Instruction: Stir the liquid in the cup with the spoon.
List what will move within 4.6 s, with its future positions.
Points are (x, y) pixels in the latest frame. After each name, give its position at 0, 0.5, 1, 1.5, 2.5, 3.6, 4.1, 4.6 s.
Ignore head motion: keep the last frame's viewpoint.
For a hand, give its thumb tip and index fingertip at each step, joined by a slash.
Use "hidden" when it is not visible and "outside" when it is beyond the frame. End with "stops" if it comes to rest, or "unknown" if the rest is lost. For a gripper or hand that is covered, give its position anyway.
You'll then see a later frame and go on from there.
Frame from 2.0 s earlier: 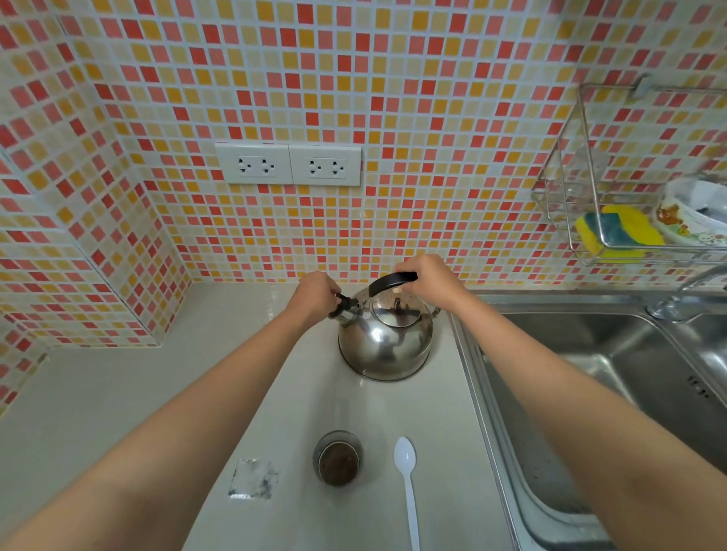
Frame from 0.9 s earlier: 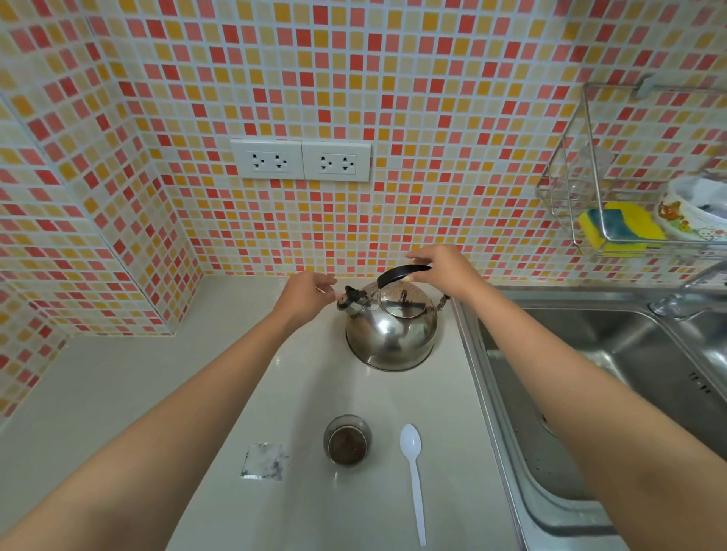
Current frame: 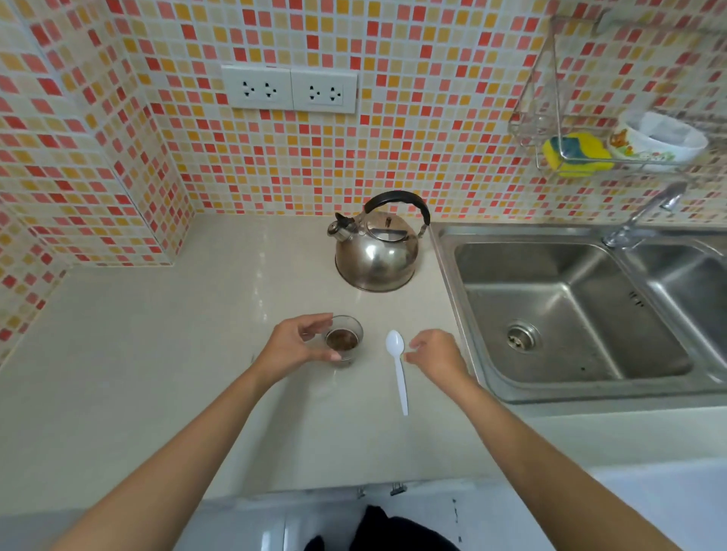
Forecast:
white plastic spoon: (399, 369) (399, 367) (422, 320) (352, 327) (357, 329) (354, 330) (351, 331) (358, 329)
right hand: (404, 360)/(411, 356) (408, 392)/(413, 394) (439, 325)/(436, 320) (356, 318)/(350, 324) (355, 320)/(353, 333) (361, 323)/(354, 330) (350, 326)/(349, 334) (360, 318)/(356, 326)

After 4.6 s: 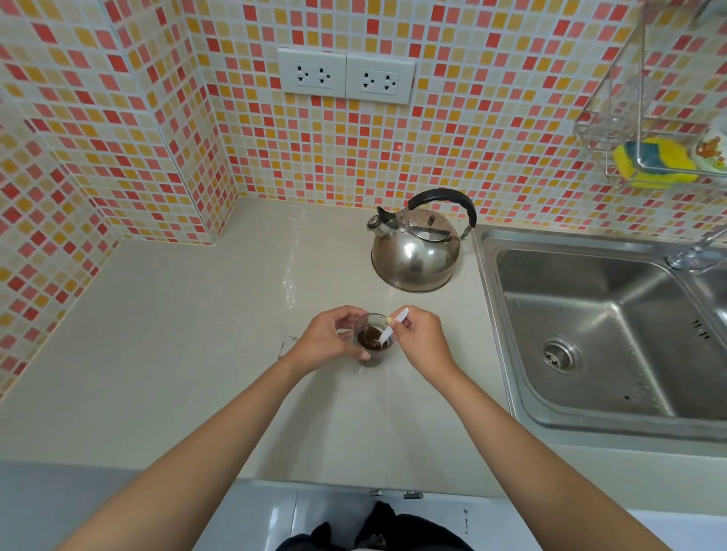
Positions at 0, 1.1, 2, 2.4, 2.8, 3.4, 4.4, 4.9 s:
right hand: (394, 320)/(389, 327) (387, 320)/(383, 329) (385, 320)/(383, 330) (390, 318)/(384, 327) (394, 316)/(388, 326) (392, 318)/(386, 328) (415, 313)/(408, 314) (392, 319)/(390, 331)

